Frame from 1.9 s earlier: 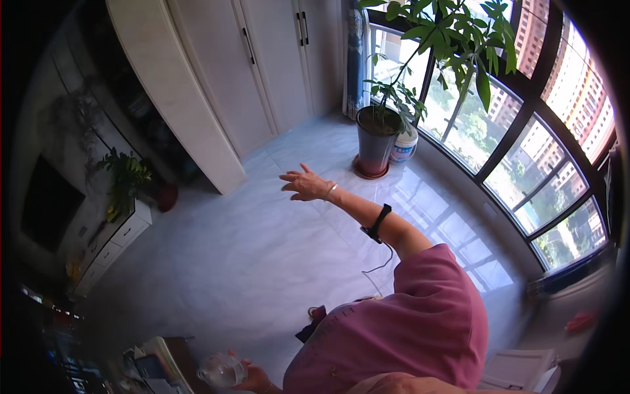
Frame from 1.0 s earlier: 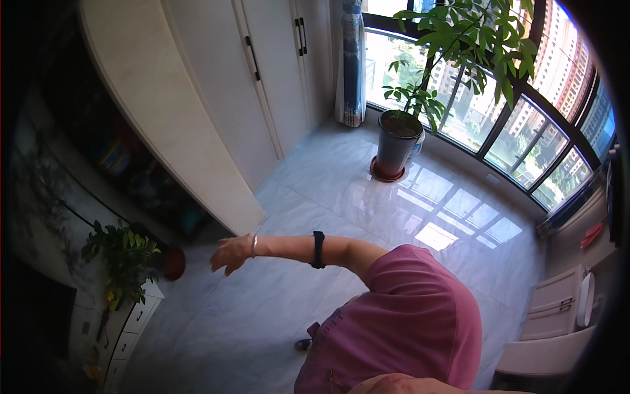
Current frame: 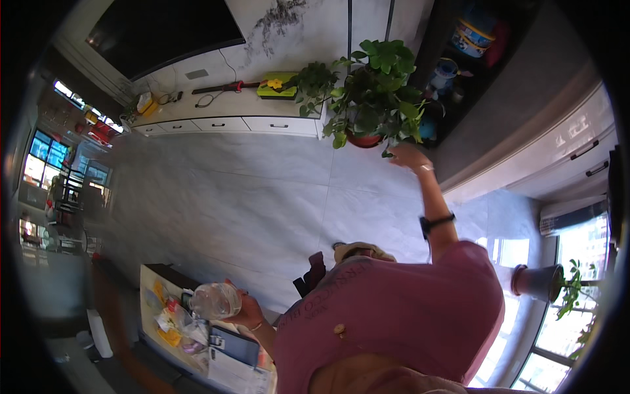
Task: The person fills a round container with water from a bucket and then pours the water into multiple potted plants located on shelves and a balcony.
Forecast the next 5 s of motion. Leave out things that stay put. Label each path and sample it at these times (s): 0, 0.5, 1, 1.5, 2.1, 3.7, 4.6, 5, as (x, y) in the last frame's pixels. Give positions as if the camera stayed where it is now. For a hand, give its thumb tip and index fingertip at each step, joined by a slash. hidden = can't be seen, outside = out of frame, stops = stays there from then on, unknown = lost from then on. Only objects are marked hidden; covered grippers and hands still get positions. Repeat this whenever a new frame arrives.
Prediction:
clear round bottle: (215, 301) hidden hidden hidden (83, 192) (57, 222) (54, 260) (56, 278)
right hand: (389, 160)/(388, 148) (216, 150)/(215, 141) (241, 117)/(249, 110) (109, 144)/(107, 142) (154, 117)/(159, 112) (67, 188)/(66, 189) (65, 215)/(65, 214) (58, 262)/(58, 264)

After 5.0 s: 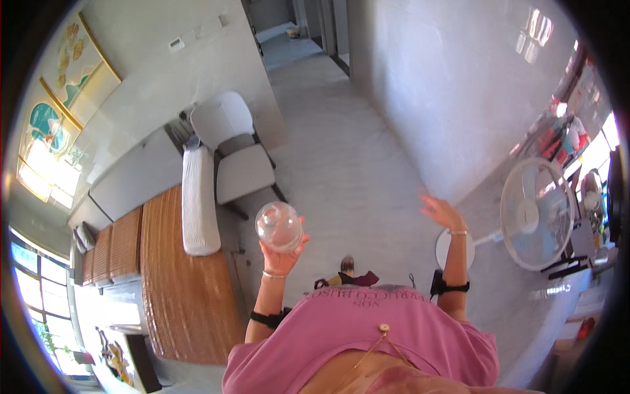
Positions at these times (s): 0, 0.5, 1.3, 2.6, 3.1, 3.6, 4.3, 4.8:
clear round bottle: (279, 227) (292, 104) (287, 40) (271, 12) (263, 14) (258, 7) (255, 3) (256, 0)
left hand: (256, 240)/(283, 211) (279, 105)/(297, 97) (280, 39)/(289, 39) (267, 11)/(273, 11) (267, 15)/(266, 13) (255, 6)/(258, 7) (253, 3)/(255, 4) outside/(257, 1)
right hand: (424, 210)/(424, 196) (454, 183)/(459, 179) (380, 57)/(383, 55) unknown

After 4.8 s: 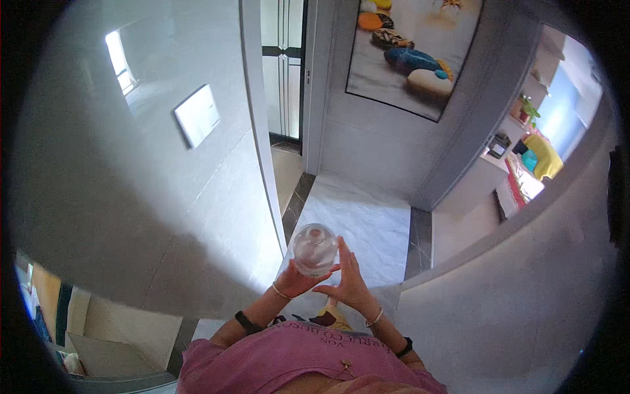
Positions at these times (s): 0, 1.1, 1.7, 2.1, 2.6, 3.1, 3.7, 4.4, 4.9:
clear round bottle: (315, 250) (300, 93) (247, 71) (207, 70) (163, 73) (121, 87) (99, 117) (95, 159) (97, 170)
left hand: (292, 255)/(324, 241) (286, 120)/(281, 124) (243, 106)/(237, 108) (208, 109)/(202, 112) (171, 106)/(166, 109) (132, 116)/(126, 120) (108, 140)/(105, 143) (108, 168)/(100, 170) (114, 168)/(107, 171)
right hand: (313, 289)/(340, 237) (297, 101)/(301, 87) (246, 78)/(247, 65) (207, 76)/(207, 64) (165, 76)/(161, 69) (126, 89)/(116, 85) (104, 116)/(93, 118) (100, 156)/(89, 161) (101, 167)/(90, 173)

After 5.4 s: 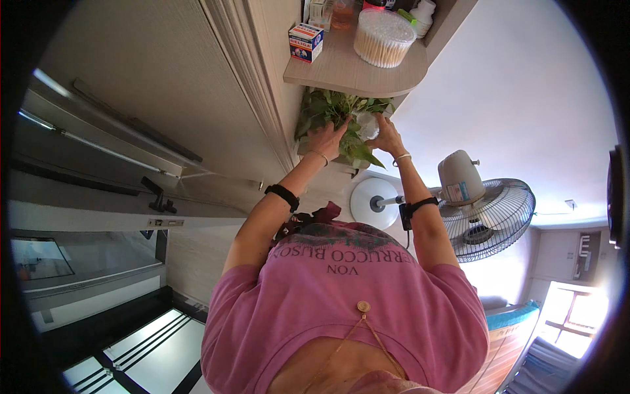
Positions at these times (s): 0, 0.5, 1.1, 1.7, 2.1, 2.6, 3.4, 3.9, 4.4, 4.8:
clear round bottle: (365, 126) (362, 124) (362, 123) (360, 120) (362, 117) (362, 120) (401, 167) (405, 175) stops
left hand: (332, 147)/(344, 117) (331, 156)/(334, 140) (329, 157)/(332, 140) (327, 155)/(330, 139) (327, 154)/(330, 139) (333, 157)/(337, 138) (343, 150)/(353, 143) (340, 130)/(345, 126) (335, 133)/(329, 132) (332, 142)/(338, 140)
right hand: (367, 140)/(375, 111) (368, 137)/(373, 109) (370, 136)/(372, 108) (371, 131)/(372, 103) (370, 128)/(371, 101) (365, 135)/(376, 107) (389, 178)/(419, 166) (393, 184)/(421, 174) stops

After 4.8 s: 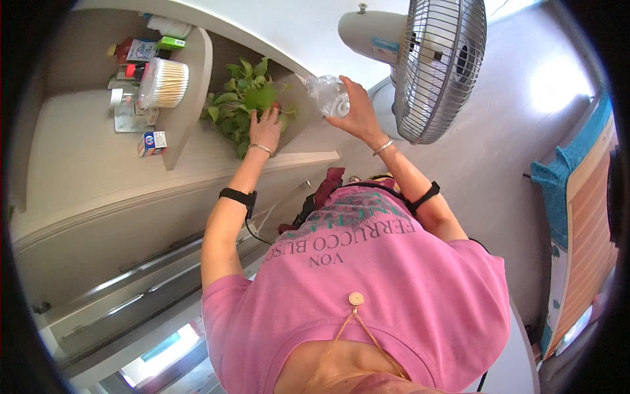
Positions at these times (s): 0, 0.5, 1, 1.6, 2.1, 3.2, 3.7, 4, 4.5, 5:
clear round bottle: (329, 96) (308, 61) hidden hidden hidden hidden hidden hidden hidden hidden
left hand: (274, 129)/(278, 121) (244, 127)/(243, 104) unknown
right hand: (330, 114)/(343, 75) (320, 113)/(318, 10) unknown

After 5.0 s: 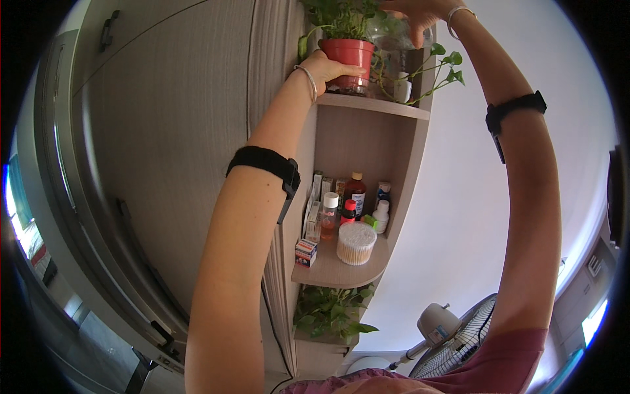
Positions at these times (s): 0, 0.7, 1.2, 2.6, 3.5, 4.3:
clear round bottle: (400, 31) (402, 29) (401, 27) (398, 27) (405, 42) (464, 48)
left hand: (368, 70)/(354, 59) (369, 71)/(354, 58) (368, 70)/(354, 58) (370, 71)/(354, 58) (366, 74)/(352, 58) (353, 43)/(327, 65)
right hand: (424, 49)/(385, 10) (421, 47)/(386, 8) (424, 44)/(379, 7) (405, 33)/(401, 19) (417, 60)/(402, 28) (475, 52)/(459, 30)

